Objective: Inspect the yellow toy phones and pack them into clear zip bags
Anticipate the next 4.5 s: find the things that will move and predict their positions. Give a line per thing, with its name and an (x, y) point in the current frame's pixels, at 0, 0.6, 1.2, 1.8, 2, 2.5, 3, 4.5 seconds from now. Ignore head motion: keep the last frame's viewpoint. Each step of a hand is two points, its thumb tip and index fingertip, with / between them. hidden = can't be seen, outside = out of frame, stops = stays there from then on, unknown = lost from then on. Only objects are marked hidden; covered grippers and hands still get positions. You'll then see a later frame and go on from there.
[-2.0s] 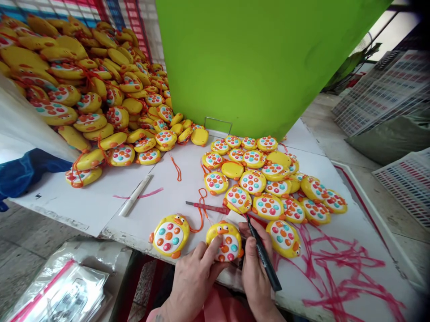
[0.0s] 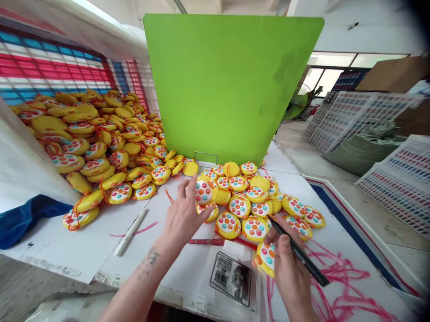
black marker: (299, 251) (256, 259) (238, 270) (197, 288) (188, 296) (142, 250) (109, 216) (109, 216)
yellow toy phone: (269, 259) (269, 259) (269, 259) (269, 259) (269, 259) (269, 259) (269, 259) (291, 252)
small white block: (234, 248) (234, 248) (234, 248) (234, 248) (234, 248) (234, 248) (234, 248) (152, 207)
left hand: (208, 207)/(194, 179) (227, 266)/(226, 232) (227, 286)/(232, 253) (174, 247)/(186, 247) (159, 247)/(167, 268) (155, 219)/(153, 218) (184, 226)/(184, 220) (152, 210)/(151, 206)
right hand: (285, 238)/(277, 223) (244, 259)/(241, 262) (225, 275)/(223, 273) (214, 309)/(205, 288) (205, 298)/(192, 308) (214, 289)/(204, 280) (237, 298)/(226, 288) (304, 255)/(298, 241)

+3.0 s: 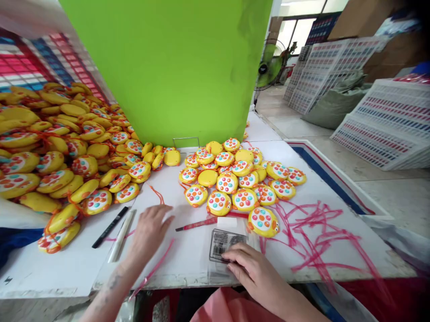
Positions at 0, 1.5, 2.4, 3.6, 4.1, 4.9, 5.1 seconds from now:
yellow toy phone: (263, 221) (278, 213) (258, 223) (239, 250) (241, 272) (242, 272) (242, 278)
clear printed zip bag: (228, 248) (228, 248) (238, 269) (241, 275) (240, 272) (240, 269) (240, 274)
small white block: (227, 222) (139, 206) stops
left hand: (173, 217)/(173, 211) (138, 210)/(136, 206) (230, 243)/(230, 241) (234, 243)/(236, 242) (239, 239)/(239, 243) (229, 235)/(231, 231) (231, 237)/(236, 226)
right hand: (233, 266)/(221, 261) (287, 213)/(282, 202) (264, 221)/(263, 208) (243, 228)/(235, 224) (253, 233)/(245, 221) (245, 231)/(233, 221) (232, 230)/(219, 219)

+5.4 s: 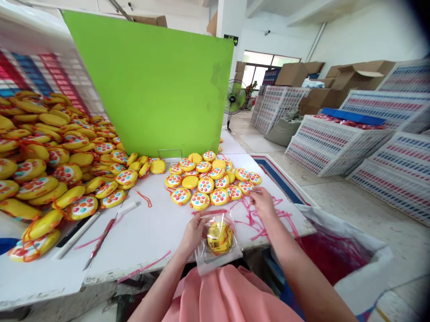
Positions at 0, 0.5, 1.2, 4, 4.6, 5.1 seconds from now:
yellow toy phone: (220, 237) (219, 231) (218, 221) hidden hidden hidden
yellow toy phone: (219, 197) (219, 197) (219, 197) (219, 197) (228, 198) (220, 205)
clear printed zip bag: (218, 240) (217, 233) (217, 221) hidden hidden hidden
left hand: (208, 218)/(210, 215) (212, 212)/(211, 216) (205, 203)/(208, 203) (217, 217)/(215, 215) (218, 215)/(212, 199) (216, 213)/(218, 213)
right hand: (248, 190)/(248, 188) (283, 179)/(283, 179) (230, 204)/(227, 204) unknown

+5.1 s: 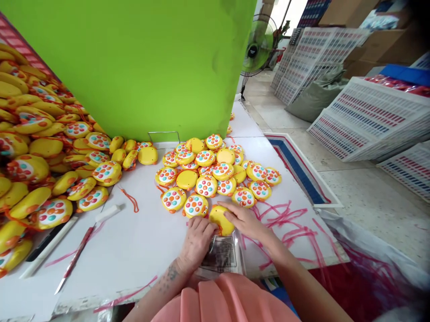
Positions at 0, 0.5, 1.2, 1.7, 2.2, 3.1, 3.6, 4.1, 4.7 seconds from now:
yellow toy phone: (222, 220) (221, 233) (221, 250) (225, 252) (224, 247) (222, 245) (225, 248) (255, 216) hidden
clear printed zip bag: (220, 251) (219, 253) (219, 249) (224, 250) (223, 243) (222, 245) (225, 247) (253, 215) hidden
left hand: (216, 231)/(219, 230) (216, 231)/(217, 233) (207, 225)/(208, 225) (216, 226)/(223, 224) (211, 222)/(212, 221) (206, 224)/(210, 218) (202, 226)/(198, 236) (214, 230)/(207, 232) (215, 231)/(214, 229)
right hand: (224, 215)/(216, 203) (232, 216)/(228, 212) (235, 215)/(229, 209) (223, 216)/(215, 211) (293, 197)/(297, 193) (240, 221)/(236, 218) (247, 224)/(245, 228) (274, 205)/(269, 206) (237, 208)/(234, 192)

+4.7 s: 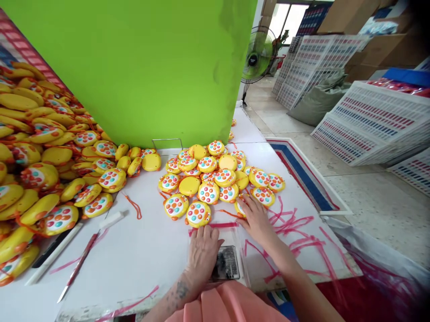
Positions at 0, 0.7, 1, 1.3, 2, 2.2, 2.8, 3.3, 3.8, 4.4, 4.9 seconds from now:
yellow toy phone: (245, 206) (231, 224) (224, 247) (224, 246) (223, 260) (221, 264) (227, 262) (224, 254) (226, 260) (226, 255) (221, 255)
left hand: (218, 239)/(216, 237) (221, 242)/(223, 240) (220, 242)/(224, 240) (222, 238)/(223, 240) (208, 236)/(207, 239) (210, 233)/(209, 239) (218, 239)/(224, 233) (209, 231)/(213, 229) (211, 233)/(214, 236) (201, 233)/(206, 234) (202, 237)/(185, 245)
right hand: (239, 215)/(237, 198) (237, 223)/(233, 207) (223, 227)/(215, 223) (238, 223)/(231, 216) (219, 233)/(212, 225) (220, 233)/(213, 224) (217, 232)/(207, 221) (288, 205)/(294, 203) (279, 206)/(275, 202) (245, 226)/(240, 225) (238, 227)/(235, 235)

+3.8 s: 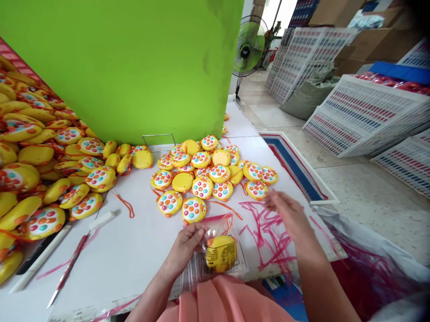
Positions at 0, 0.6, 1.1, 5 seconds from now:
left hand: (206, 228)/(208, 231) (196, 229)/(201, 229) (196, 232)/(179, 242) (205, 273)/(209, 264)
right hand: (271, 198)/(268, 195) (239, 219)/(234, 218) (232, 221)/(229, 229) (194, 229)/(186, 207)

